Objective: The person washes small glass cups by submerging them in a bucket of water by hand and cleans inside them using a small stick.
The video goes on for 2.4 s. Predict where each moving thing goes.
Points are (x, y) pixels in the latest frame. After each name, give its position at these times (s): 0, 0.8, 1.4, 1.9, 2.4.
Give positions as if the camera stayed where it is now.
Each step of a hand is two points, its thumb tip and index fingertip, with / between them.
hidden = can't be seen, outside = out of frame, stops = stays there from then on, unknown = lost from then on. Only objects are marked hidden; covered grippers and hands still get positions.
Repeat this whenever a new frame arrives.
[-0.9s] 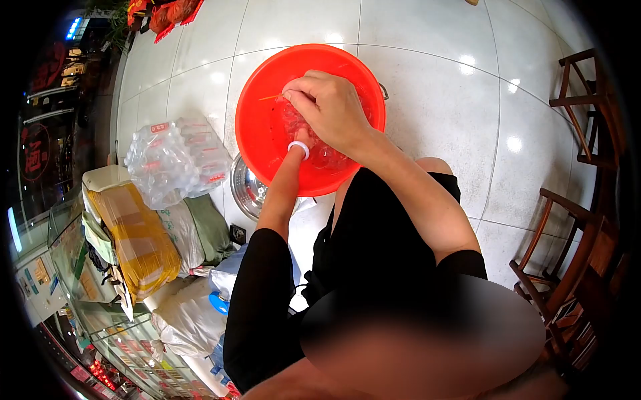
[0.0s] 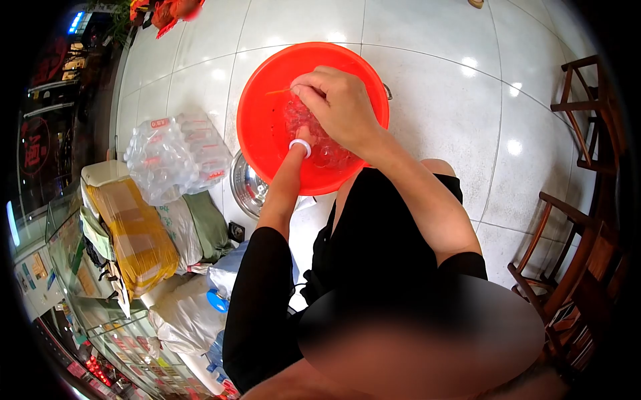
thin wooden stick: (279, 91) (289, 80) (279, 76) (272, 91) (273, 85)
left hand: (323, 132)/(315, 126) (303, 114)/(299, 102) (308, 138)/(301, 127) (299, 152)/(292, 141) (300, 148)/(291, 138)
right hand: (301, 89)/(302, 92) (311, 80)/(310, 76) (302, 81)/(301, 77) (295, 89)/(293, 84) (297, 83)/(294, 78)

